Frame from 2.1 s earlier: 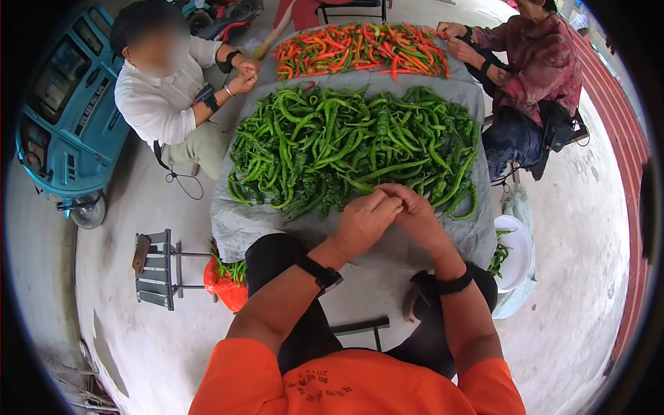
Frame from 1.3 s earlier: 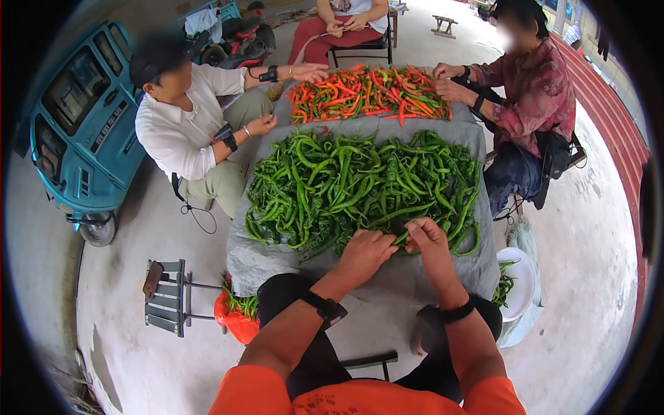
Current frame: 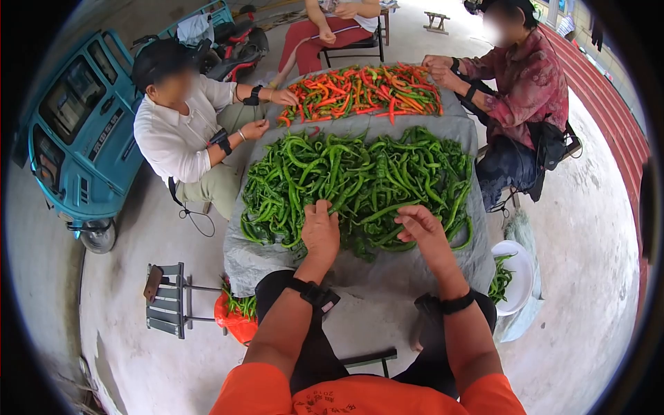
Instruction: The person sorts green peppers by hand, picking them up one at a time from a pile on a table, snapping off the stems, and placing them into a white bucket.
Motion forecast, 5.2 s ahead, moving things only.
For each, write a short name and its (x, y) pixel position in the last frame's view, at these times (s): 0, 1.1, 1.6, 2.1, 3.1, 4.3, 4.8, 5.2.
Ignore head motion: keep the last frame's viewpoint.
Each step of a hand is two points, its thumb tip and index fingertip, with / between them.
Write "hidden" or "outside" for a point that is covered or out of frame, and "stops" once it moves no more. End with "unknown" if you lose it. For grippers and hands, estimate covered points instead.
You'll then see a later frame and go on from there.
long straight green pepper: (334, 173) (334, 173) (334, 173) (325, 172) (397, 222) (411, 225) hidden hidden
long wavy green pepper: hidden hidden hidden hidden (362, 237) (375, 256) (365, 222) (383, 228)
left hand: (335, 215)/(324, 205) (337, 222)/(333, 206) (342, 210)/(331, 195) (323, 195)/(320, 192) (353, 227)/(368, 214) (386, 246)/(389, 236) (371, 225)/(371, 222) (379, 228)/(381, 228)
right hand: (406, 218)/(400, 212) (437, 201)/(422, 202) (436, 204)/(422, 201) (430, 206)/(417, 205) (439, 201)/(425, 203) (433, 201)/(430, 207) (456, 193)/(452, 190) (410, 214)/(404, 210)

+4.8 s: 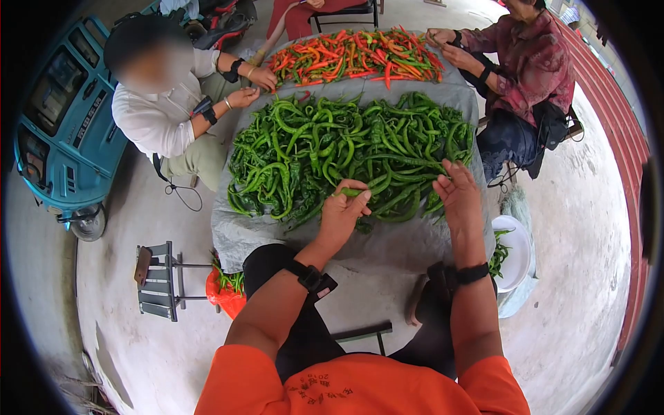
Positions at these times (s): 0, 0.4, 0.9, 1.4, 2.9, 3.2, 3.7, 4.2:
long wavy green pepper: (361, 191) (382, 198) (378, 183) (378, 175) hidden hidden hidden hidden
curved green pepper: hidden hidden hidden hidden (382, 213) (398, 214) (388, 181) (388, 181)
left hand: (368, 194)/(367, 191) (377, 198)/(379, 197) (347, 182)/(348, 181) (328, 176)/(330, 167) (386, 251)/(382, 245) (373, 219)/(375, 220) (337, 177)/(330, 168) (318, 166)/(317, 166)
right hand: (460, 163)/(456, 160) (412, 184)/(404, 179) (420, 178)/(419, 187) (410, 181)/(417, 187) (377, 200)/(374, 192) (400, 183)/(394, 184) (441, 163)/(436, 156) (443, 165)/(438, 157)

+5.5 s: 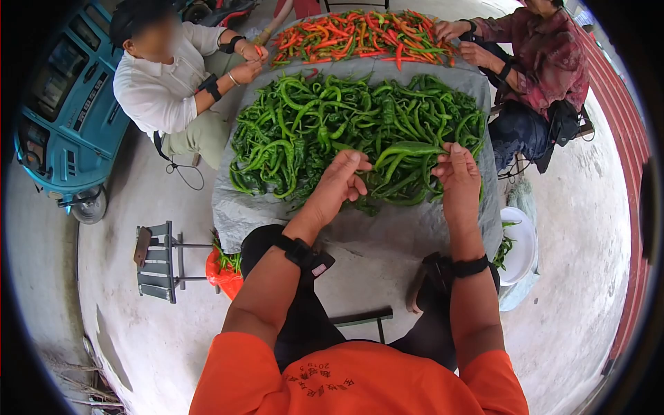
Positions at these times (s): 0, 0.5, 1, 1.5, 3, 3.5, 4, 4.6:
smooth light green pepper: hidden hidden (400, 166) (381, 167) (390, 148) hidden hidden hidden
wrinkled dark green pepper: hidden hidden hidden hidden (330, 147) (354, 163) (373, 174) (358, 176)
left hand: (354, 154)/(366, 154) (370, 162)/(377, 150) (382, 187)/(401, 193) (357, 157)/(367, 164) (302, 132)/(307, 136) (324, 140)/(327, 148) (352, 155)/(350, 158) (330, 152)/(321, 153)
right hand: (456, 146)/(444, 146) (427, 157)/(421, 144) (402, 171)/(397, 154) (417, 160)/(406, 159) (428, 154)/(419, 150) (377, 180)/(373, 163) (392, 174)/(390, 168) (371, 188)/(373, 176)

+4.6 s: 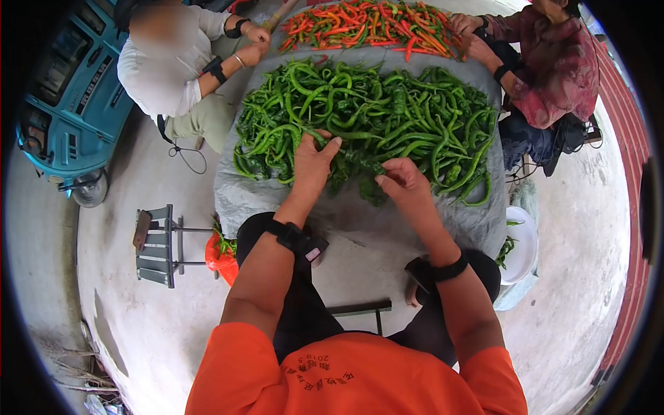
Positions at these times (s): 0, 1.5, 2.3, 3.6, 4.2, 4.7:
wrinkled dark green pepper: (366, 165) (396, 172) (389, 163) hidden hidden hidden
left hand: (339, 140)/(330, 139) (384, 181)/(386, 165) (369, 163)/(366, 155) (329, 103)/(321, 102) (398, 191)/(391, 185) (383, 205)/(376, 196)
right hand: (379, 178)/(382, 166) (409, 165)/(404, 160) (420, 160)/(415, 162) (473, 149)/(455, 141) (406, 175)/(410, 161) (394, 175)/(405, 173)

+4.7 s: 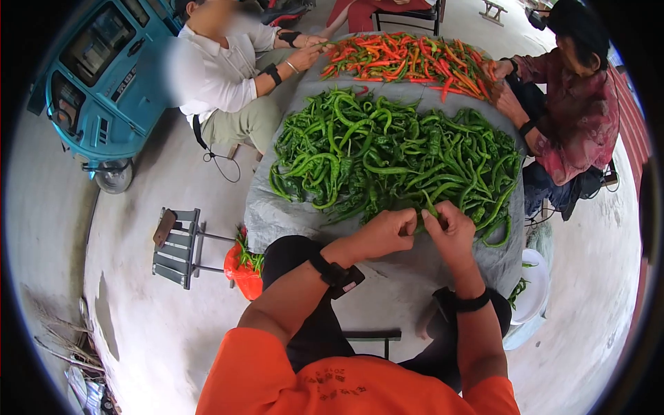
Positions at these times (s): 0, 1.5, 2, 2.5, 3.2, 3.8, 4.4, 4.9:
left hand: (412, 241)/(407, 232) (427, 245)/(436, 238) (432, 232)/(423, 228) (425, 217)/(424, 223) (388, 166)/(380, 147) (360, 156)/(344, 148) (367, 157)/(357, 162) (372, 159)/(362, 165)
right hand: (426, 214)/(435, 213) (452, 190)/(434, 188) (456, 194)/(438, 196) (475, 193)/(465, 194) (468, 197)/(459, 194) (463, 201)/(455, 198) (458, 202)/(451, 199) (439, 208)/(432, 206)

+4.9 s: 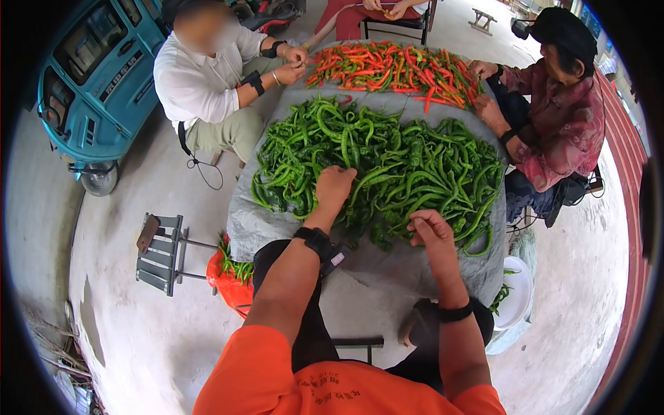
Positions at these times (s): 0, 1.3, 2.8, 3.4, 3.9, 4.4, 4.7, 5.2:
long arched green pepper: (368, 179) (390, 168) (444, 196) hidden hidden hidden hidden hidden
long curled green pepper: hidden hidden hidden (466, 220) (462, 198) (458, 186) (458, 186) hidden
plump green pepper: hidden hidden hidden (416, 248) (405, 243) (418, 236) (409, 220) (406, 216)
left hand: (353, 169)/(344, 175) (359, 176)/(360, 184) (351, 129)/(337, 127) (430, 217)/(430, 234) (410, 215)/(423, 221) (412, 215)/(421, 219) (396, 195)/(402, 204) (394, 188)/(393, 199)
right hand: (419, 219)/(412, 217) (432, 210)/(433, 191) (435, 246)/(433, 236) (461, 210)/(454, 200) (476, 199)/(465, 192) (456, 200)/(448, 191) (422, 226)/(425, 219) (414, 230)/(420, 218)

